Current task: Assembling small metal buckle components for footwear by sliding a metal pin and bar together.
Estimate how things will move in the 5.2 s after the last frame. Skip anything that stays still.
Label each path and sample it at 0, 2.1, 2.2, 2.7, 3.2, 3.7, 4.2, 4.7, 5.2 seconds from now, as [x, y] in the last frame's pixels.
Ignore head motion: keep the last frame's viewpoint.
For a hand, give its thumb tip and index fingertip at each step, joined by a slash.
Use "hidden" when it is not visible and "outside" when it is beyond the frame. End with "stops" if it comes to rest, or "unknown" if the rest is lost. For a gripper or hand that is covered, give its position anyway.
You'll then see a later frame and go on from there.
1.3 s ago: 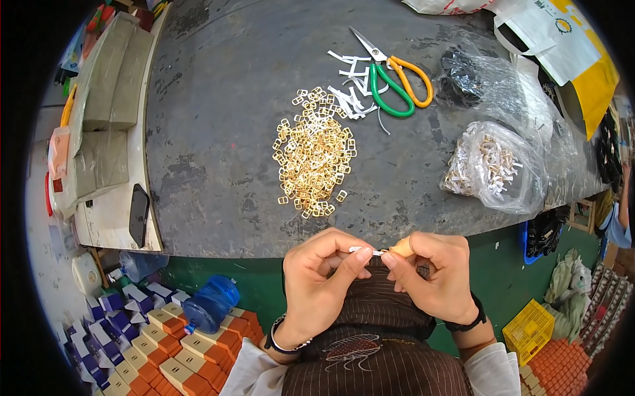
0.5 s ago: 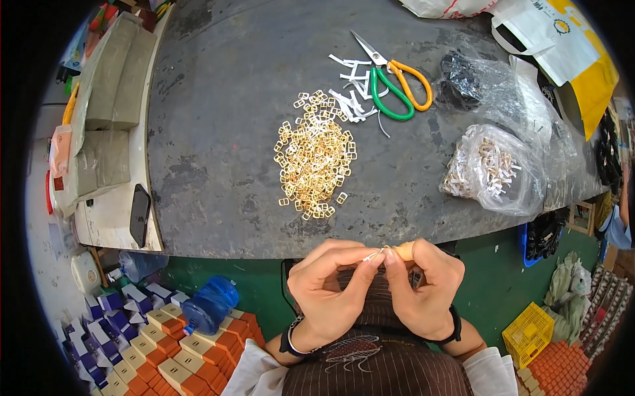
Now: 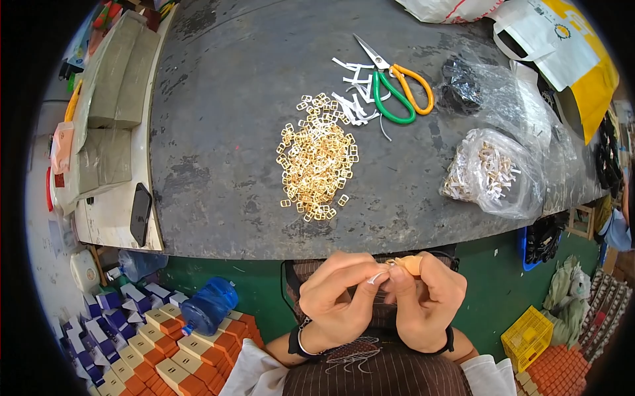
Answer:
gold metal buckle: [388, 263] [390, 258] [391, 255] [395, 251] hidden hidden hidden hidden hidden
short white strip: [377, 276] [396, 245] [400, 246] [402, 247] hidden hidden hidden hidden hidden
gold metal buckle: hidden hidden hidden hidden hidden hidden hidden [350, 151] [394, 219]
short white strip: [383, 129] [383, 129] [383, 129] [383, 129] [383, 129] [383, 129] [392, 138] [404, 198] [412, 217]
left hand: [383, 269]/[378, 264] [382, 263]/[380, 254] [383, 262]/[380, 254] [391, 257]/[384, 254] outside outside [329, 240]/[326, 234] [352, 156]/[348, 147] [387, 219]/[389, 205]
right hand: [389, 267]/[395, 275] [395, 258]/[400, 223] [398, 255]/[398, 231] [405, 250]/[404, 239] [517, 190]/[522, 185] [404, 166]/[411, 164] [397, 152]/[403, 155] [410, 208]/[413, 208] [419, 220]/[415, 210]

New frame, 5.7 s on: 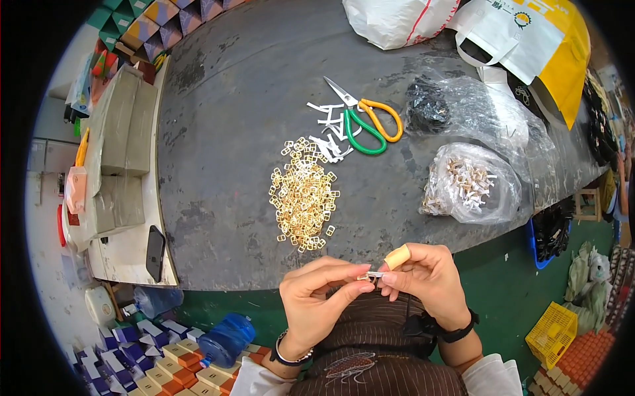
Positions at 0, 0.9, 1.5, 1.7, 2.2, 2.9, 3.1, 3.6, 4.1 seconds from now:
short white strip: [375, 274] [366, 283] [370, 284] [378, 281] [380, 279] [379, 281] [378, 283] [376, 278] [376, 285]
left hand: [365, 283]/[364, 264] [372, 287]/[372, 271] [369, 287]/[378, 268] [367, 279]/[374, 265] [367, 277]/[369, 269] stops
right hand: [385, 276]/[379, 269] [386, 283]/[380, 270] [385, 276]/[388, 257] [382, 277]/[385, 257] [393, 277]/[387, 257] [383, 289]/[388, 257] [382, 289]/[385, 260] [381, 286]/[379, 271] [382, 284]/[382, 272]

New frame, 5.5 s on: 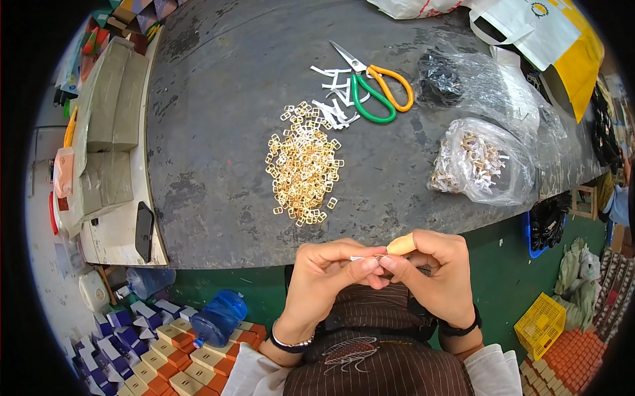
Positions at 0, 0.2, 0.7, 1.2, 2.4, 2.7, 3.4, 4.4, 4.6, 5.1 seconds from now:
short white strip: [359, 258] [356, 261] [352, 256] [355, 254] [361, 267] [362, 275] [377, 277] [380, 232] [385, 238] [387, 243]
left hand: [370, 261]/[380, 245] [368, 265]/[379, 249] [366, 256]/[374, 242] [359, 253]/[362, 255] [369, 266]/[362, 256] [368, 269]/[364, 261] [360, 261]/[370, 250] [363, 252]/[366, 243] [367, 255]/[367, 245] [371, 261]/[370, 254]
right hand: [386, 257]/[384, 251] [384, 257]/[382, 257] [378, 255]/[374, 252] [377, 265]/[383, 266] [373, 264]/[388, 267] [373, 268]/[389, 275] [383, 263]/[386, 259] [376, 264]/[382, 249] [379, 250]/[392, 225] [380, 250]/[399, 206]

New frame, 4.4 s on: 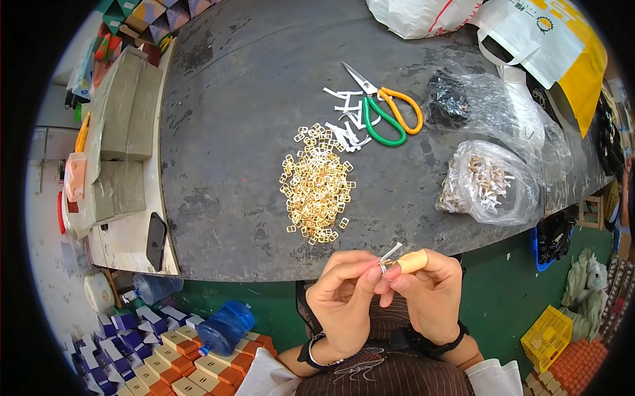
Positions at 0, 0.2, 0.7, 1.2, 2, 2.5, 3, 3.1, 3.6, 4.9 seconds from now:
gold metal buckle: [387, 264] [387, 268] [389, 275] [384, 270] [467, 219] hidden hidden hidden hidden hidden
short white strip: [391, 253] [396, 259] [397, 263] [394, 263] [472, 216] hidden hidden hidden hidden hidden
gold metal buckle: hidden hidden hidden hidden hidden hidden [339, 207] [345, 206] [346, 220] [391, 259]
short white strip: hidden hidden hidden hidden hidden hidden hidden hidden [388, 175] [412, 243]
short white strip: hidden hidden hidden hidden hidden hidden hidden hidden [397, 162] [398, 218]
left hand: [375, 271]/[377, 263] [378, 274]/[379, 265] [382, 279]/[381, 273] [384, 275]/[379, 263] [381, 263]/[375, 261] [347, 207]/[341, 200] [337, 206]/[335, 202] [337, 206]/[335, 200] [338, 224]/[339, 214] [379, 259]/[381, 248]
right hand: [386, 283]/[392, 269] [390, 270]/[402, 247] [390, 270]/[409, 229] [397, 266]/[396, 253] [477, 219]/[477, 218] [498, 180]/[501, 183] [387, 160]/[384, 153] [372, 150]/[370, 146] [391, 187]/[395, 185] [415, 254]/[412, 238]

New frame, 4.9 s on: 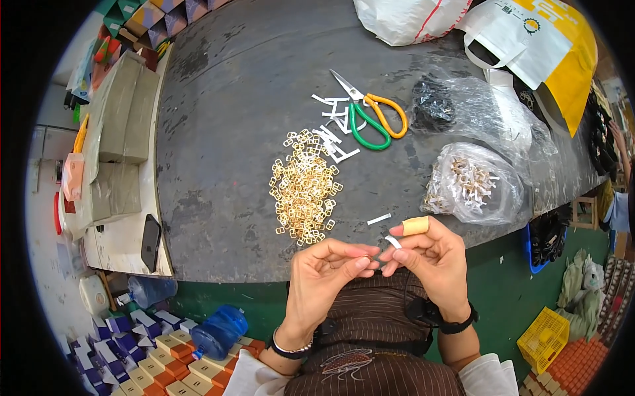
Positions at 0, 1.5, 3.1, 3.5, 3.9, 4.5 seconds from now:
gold metal buckle: [374, 257] [363, 250] [372, 268] [379, 273] [377, 264] [372, 262]
short white strip: [393, 242] [372, 254] [372, 268] [378, 272] [390, 261] [377, 260]
left hand: [362, 257]/[364, 247] [358, 256]/[359, 245] [371, 276]/[375, 258] [378, 281]/[381, 263] [373, 271]/[375, 253] [369, 267]/[369, 259]
right hand: [396, 252]/[394, 236] [379, 261]/[375, 251] [382, 269]/[376, 267] [382, 270]/[377, 268] [390, 261]/[385, 254] [379, 259]/[375, 259]

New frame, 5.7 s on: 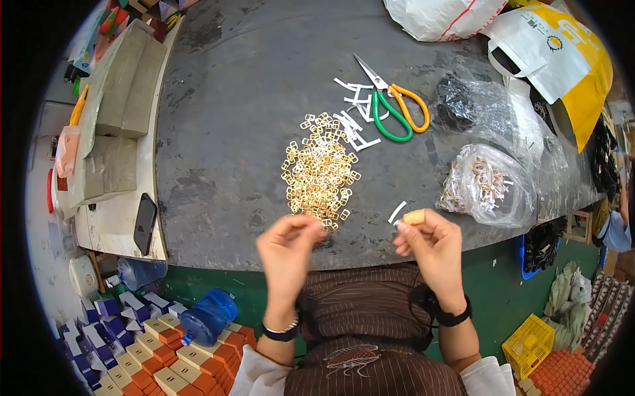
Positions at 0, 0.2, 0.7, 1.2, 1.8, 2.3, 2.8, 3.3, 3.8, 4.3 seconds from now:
gold metal buckle: [322, 228] [261, 218] stops
short white strip: [398, 224] [401, 213] [398, 226] [401, 231] [394, 240] [389, 255] [394, 256] [397, 262] [396, 252] [393, 254]
gold metal buckle: [344, 214] [344, 214] [342, 212] [356, 218] [382, 245] [399, 259] [400, 253] [397, 255] stops
left hand: [316, 226]/[316, 222] [265, 220]/[263, 218] [343, 219]/[337, 212] [350, 219]/[353, 213] [376, 254]/[376, 233] [385, 262]/[388, 247] [385, 257]/[389, 244] [387, 258]/[391, 246] [382, 254]/[382, 245] [380, 260]/[381, 251]
right hand: [402, 226]/[399, 227] [408, 216]/[406, 216] [407, 228]/[405, 226] [409, 233]/[407, 231] [403, 245]/[400, 243] [401, 259]/[393, 248] [402, 255]/[393, 242] [402, 257]/[402, 232] [402, 260]/[405, 239] [400, 260]/[405, 253]

